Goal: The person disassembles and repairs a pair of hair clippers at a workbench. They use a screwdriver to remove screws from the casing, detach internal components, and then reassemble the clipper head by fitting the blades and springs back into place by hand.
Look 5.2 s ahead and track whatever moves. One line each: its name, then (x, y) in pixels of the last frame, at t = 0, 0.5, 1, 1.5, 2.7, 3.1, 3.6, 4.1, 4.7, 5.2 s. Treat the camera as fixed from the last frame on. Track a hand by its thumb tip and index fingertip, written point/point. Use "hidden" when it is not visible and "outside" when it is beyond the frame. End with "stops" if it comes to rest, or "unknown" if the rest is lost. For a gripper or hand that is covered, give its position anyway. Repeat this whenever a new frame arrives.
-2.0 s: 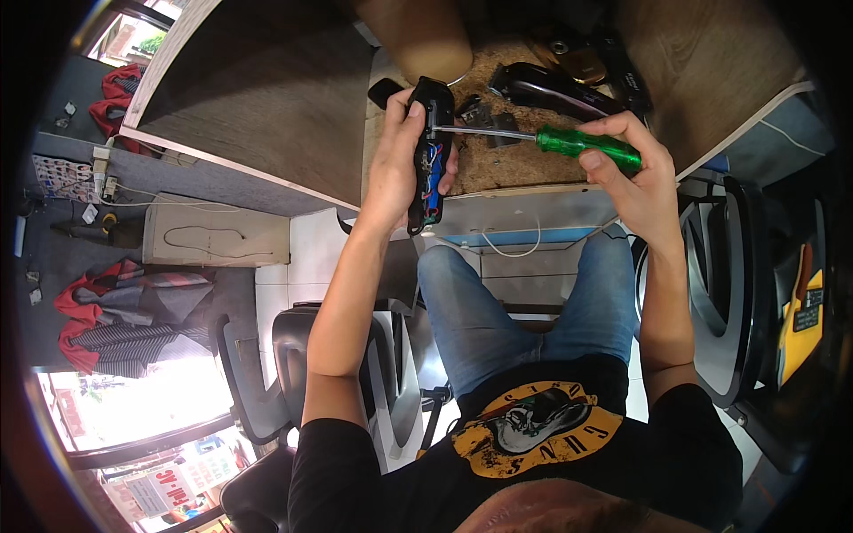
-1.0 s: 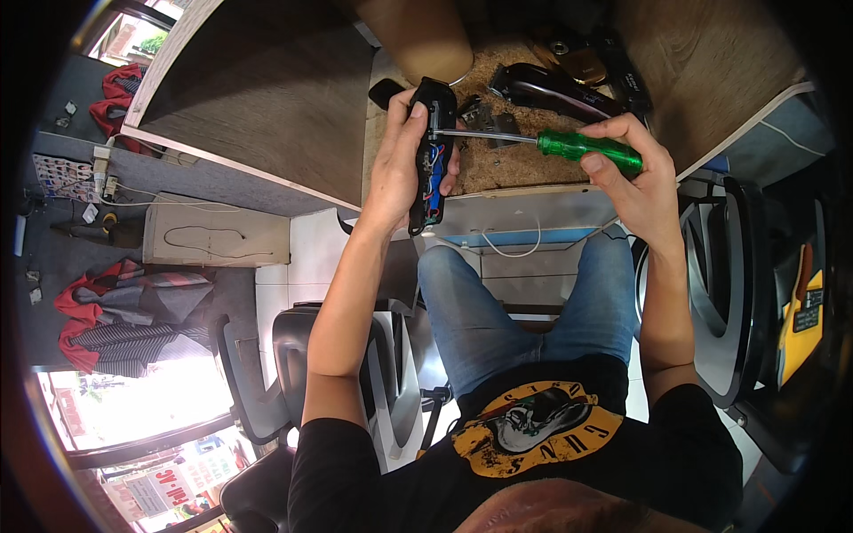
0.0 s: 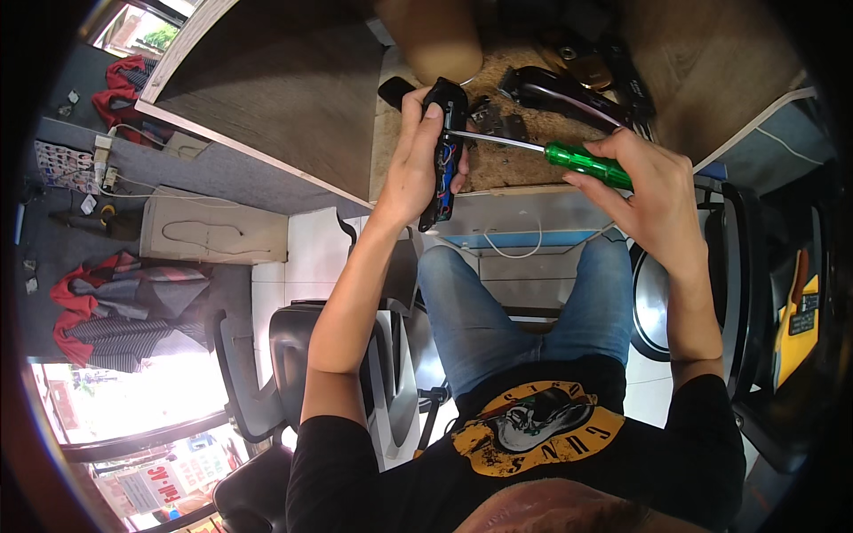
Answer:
green-handled screwdriver: (550, 151) (555, 156) (556, 135) (552, 134) (561, 123) (564, 126) (550, 146) (553, 86) (542, 96) (535, 100)
right hand: (574, 175)/(601, 152) (572, 165)/(591, 169) (573, 153)/(593, 144) (568, 152)/(588, 141) (582, 141)/(605, 120) (577, 148)/(598, 122) (557, 151)/(572, 162) (541, 100)/(562, 108) (531, 111)/(557, 114) (527, 116)/(553, 116)

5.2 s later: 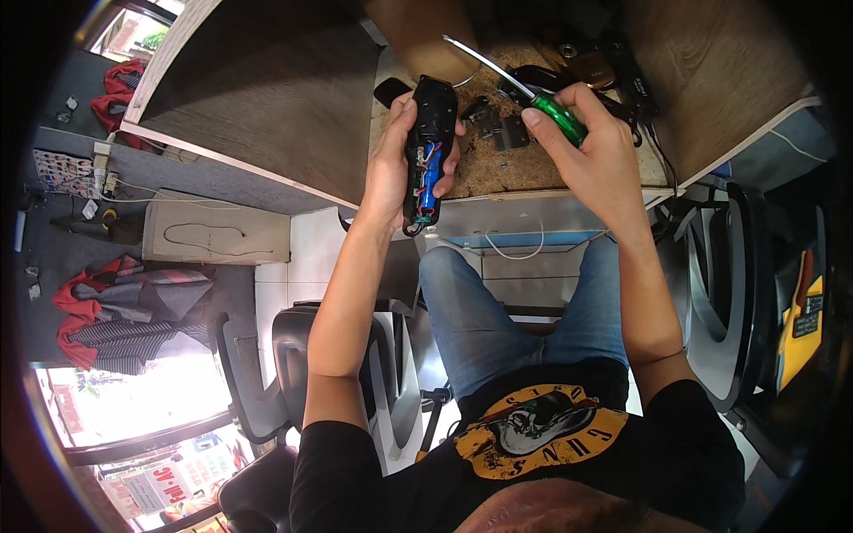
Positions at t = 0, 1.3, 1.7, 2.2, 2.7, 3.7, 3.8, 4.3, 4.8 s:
green-handled screwdriver: (536, 100) (531, 106) (530, 107) (531, 108) (531, 108) (592, 82) (589, 86) (579, 89) (579, 90)
left hand: (410, 102)/(437, 100) (409, 101)/(437, 102) (412, 102)/(437, 103) (435, 115)/(443, 101) (425, 110)/(443, 101) (397, 98)/(447, 124) stops

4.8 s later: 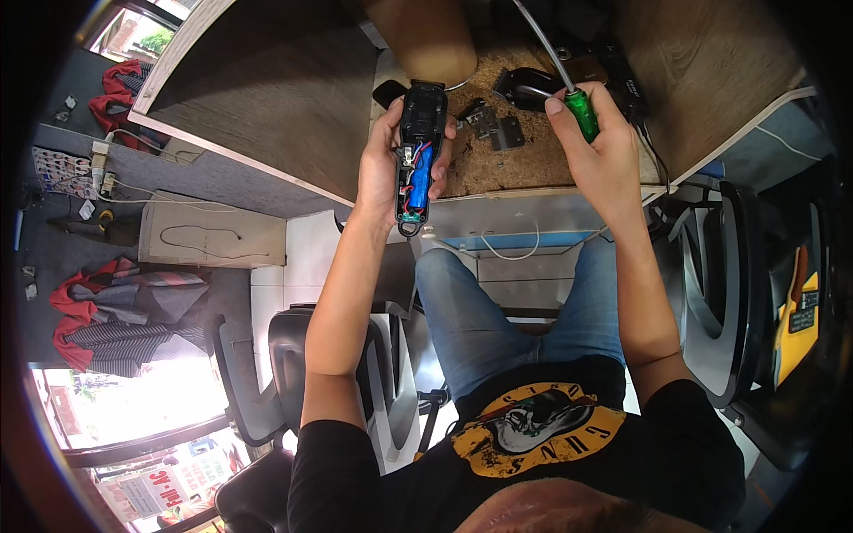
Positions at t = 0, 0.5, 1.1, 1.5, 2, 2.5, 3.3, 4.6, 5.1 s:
green-handled screwdriver: (572, 92) (566, 94) (561, 97) (559, 98) (557, 99) (555, 100) (548, 102) (537, 107) (537, 107)
left hand: (393, 102)/(445, 123) (393, 102)/(445, 123) (393, 101)/(446, 126) (392, 100)/(448, 125) (391, 99)/(448, 122) (391, 99)/(449, 124) (384, 100)/(441, 93) (385, 97)/(445, 92) (372, 98)/(441, 93)
right hand: (549, 103)/(563, 109) (546, 107)/(564, 115) (541, 109)/(562, 120) (541, 110)/(560, 120) (539, 113)/(554, 116) (540, 112)/(551, 117) (536, 112)/(548, 104) (528, 120)/(543, 110) (527, 121)/(542, 113)

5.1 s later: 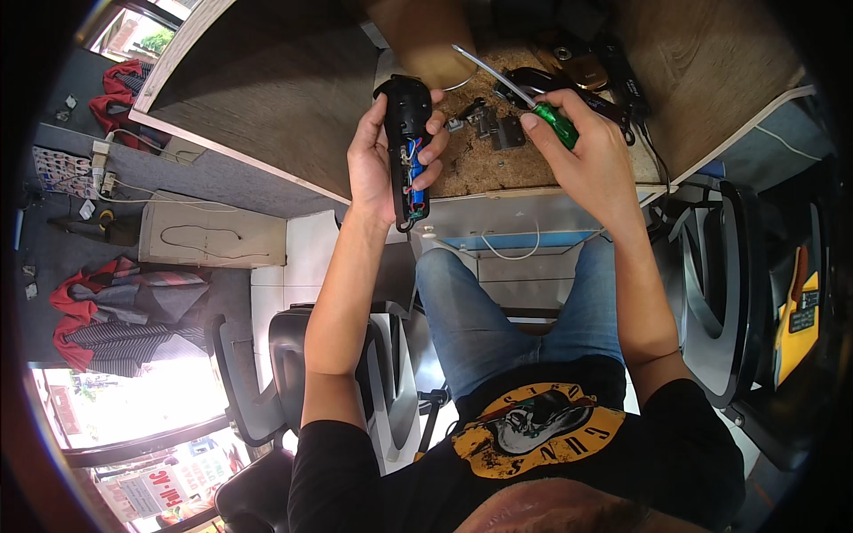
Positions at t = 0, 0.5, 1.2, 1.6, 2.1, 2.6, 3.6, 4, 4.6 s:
green-handled screwdriver: (537, 107) (535, 108) (535, 109) (535, 109) (546, 106) (554, 138) (557, 167) (524, 171) (524, 171)
right hand: (528, 120)/(542, 112) (527, 122)/(542, 113) (526, 123)/(541, 114) (527, 123)/(541, 114) (545, 126)/(554, 104) (560, 153)/(566, 130) (574, 171)/(561, 153) (542, 136)/(543, 126) (537, 138)/(540, 136)

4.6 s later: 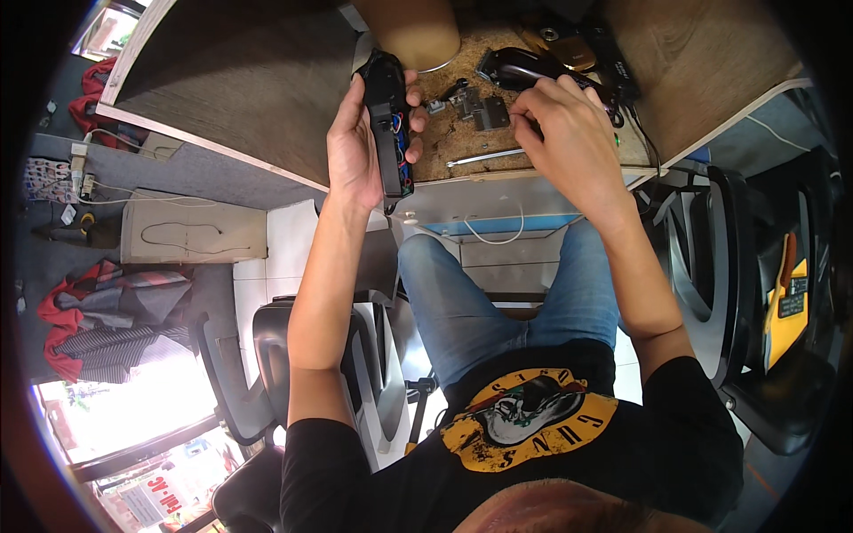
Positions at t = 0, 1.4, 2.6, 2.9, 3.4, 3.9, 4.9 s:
left hand: (351, 78)/(414, 73) (354, 80)/(426, 76) (352, 85)/(419, 78) (357, 86)/(421, 74) (358, 78)/(411, 84) (355, 81)/(423, 69) (373, 80)/(413, 78)
right hand: (523, 120)/(525, 118) (486, 101)/(490, 93) (481, 107)/(474, 77) (482, 109)/(478, 73) (486, 111)/(480, 83) (486, 110)/(484, 98) (485, 109)/(489, 95)

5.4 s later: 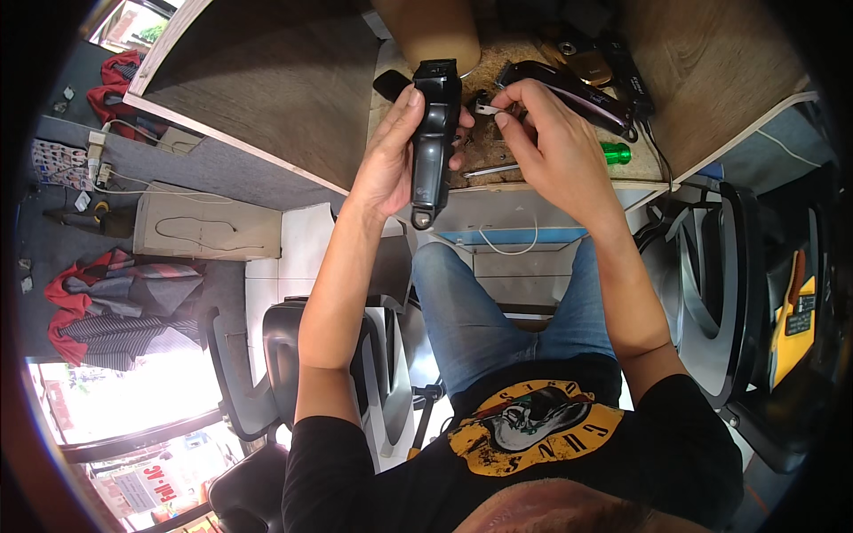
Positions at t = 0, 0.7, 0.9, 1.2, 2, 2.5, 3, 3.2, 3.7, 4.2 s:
black hair clipper with open casing: (432, 141) (443, 141) (449, 147) (451, 152) (452, 153) (453, 155) (450, 153) (449, 153) (453, 156) (459, 155)
small metal tension spring: (486, 109) (451, 89) (451, 95) (452, 97) (453, 94) (452, 99) (455, 99) (454, 100) (455, 104) (466, 101)
left hand: (411, 92)/(444, 92) (419, 92)/(435, 69) (429, 96)/(438, 70) (441, 110)/(442, 80) (442, 108)/(448, 78) (447, 109)/(452, 81) (437, 101)/(448, 79) (436, 99)/(446, 77) (438, 112)/(447, 77) (456, 110)/(453, 81)
right hand: (506, 119)/(508, 109) (471, 100)/(468, 87) (472, 103)/(472, 91) (473, 108)/(477, 95) (470, 111)/(472, 94) (468, 117)/(472, 97) (468, 113)/(475, 93) (469, 114)/(474, 94) (470, 115)/(473, 96) (476, 117)/(478, 98)

